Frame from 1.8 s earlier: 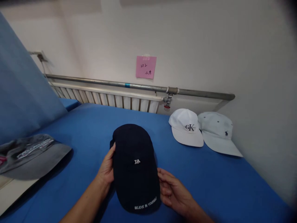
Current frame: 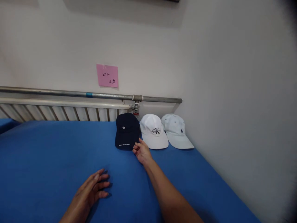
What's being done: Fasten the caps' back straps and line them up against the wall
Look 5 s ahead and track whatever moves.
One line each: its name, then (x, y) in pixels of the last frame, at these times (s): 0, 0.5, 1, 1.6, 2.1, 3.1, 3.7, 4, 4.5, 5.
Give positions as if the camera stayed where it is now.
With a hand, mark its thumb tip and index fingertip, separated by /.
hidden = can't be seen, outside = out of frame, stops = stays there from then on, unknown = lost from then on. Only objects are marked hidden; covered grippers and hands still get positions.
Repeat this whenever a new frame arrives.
gray Always baseball cap: outside outside outside outside outside outside outside outside outside (116, 214)
left hand: (99, 174)/(104, 170) (104, 177)/(106, 172) (107, 179)/(108, 174) (109, 179)/(109, 175) (103, 177)/(104, 173) outside (88, 185)/(92, 179) (102, 189)/(99, 167) (99, 200)/(107, 198) outside
right hand: (134, 143)/(138, 137) (137, 148)/(140, 139) (136, 151)/(133, 141) (127, 155)/(125, 152) (131, 157)/(127, 156) (131, 165)/(127, 165) (150, 175)/(144, 170) (148, 194)/(143, 177) outside outside

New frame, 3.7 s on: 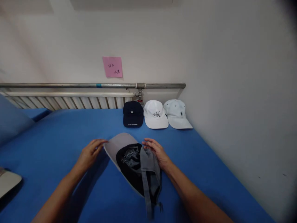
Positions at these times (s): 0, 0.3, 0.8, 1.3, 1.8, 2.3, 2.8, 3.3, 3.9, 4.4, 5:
gray Always baseball cap: (137, 166) (135, 167) (122, 161) (121, 155) (122, 153) (117, 157) (120, 156) stops
left hand: (104, 145)/(106, 143) (113, 149)/(111, 137) (111, 152)/(116, 151) (122, 174)/(127, 169) (120, 182)/(126, 182) (112, 162)/(111, 162) (117, 165)/(119, 161) (122, 166)/(123, 164) (125, 169)/(125, 169) (122, 160)/(121, 163) (122, 161)/(123, 165)
right hand: (147, 141)/(143, 140) (144, 153)/(142, 143) (140, 168)/(129, 162) (133, 173)/(131, 176) (141, 149)/(138, 150) (132, 157)/(130, 158) (139, 151)/(137, 150) (127, 164)/(126, 163) (126, 165)/(130, 166) (131, 164)/(132, 163) (128, 160)/(130, 164)

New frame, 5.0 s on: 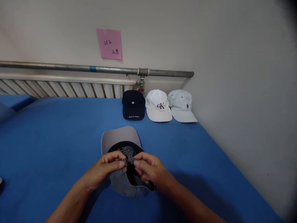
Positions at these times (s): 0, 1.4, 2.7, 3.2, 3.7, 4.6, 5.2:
left hand: (126, 162)/(127, 165) (128, 170)/(128, 171) (128, 169)/(125, 167) (128, 170)/(124, 169) (126, 172)/(123, 173) (116, 172)/(114, 179) (124, 173)/(120, 180)
right hand: (134, 161)/(135, 164) (132, 171)/(134, 174) (135, 172)/(134, 165) (133, 172)/(133, 167) (130, 179)/(127, 171) (130, 183)/(129, 175) (126, 184)/(126, 174)

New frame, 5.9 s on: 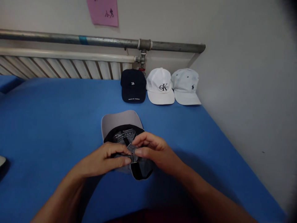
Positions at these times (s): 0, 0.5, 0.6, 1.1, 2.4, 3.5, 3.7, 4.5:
left hand: (129, 161)/(133, 162) (125, 153)/(128, 151) (126, 153)/(128, 150) (128, 151)/(128, 148) (133, 158)/(132, 157) (130, 145)/(129, 144) (127, 145)/(129, 145) (121, 148)/(117, 150)
right hand: (135, 151)/(134, 145) (136, 150)/(135, 148) (135, 149)/(135, 149) (136, 146)/(135, 147) (134, 157)/(134, 154) (134, 152)/(133, 147) (134, 151)/(133, 145) (134, 153)/(132, 151)

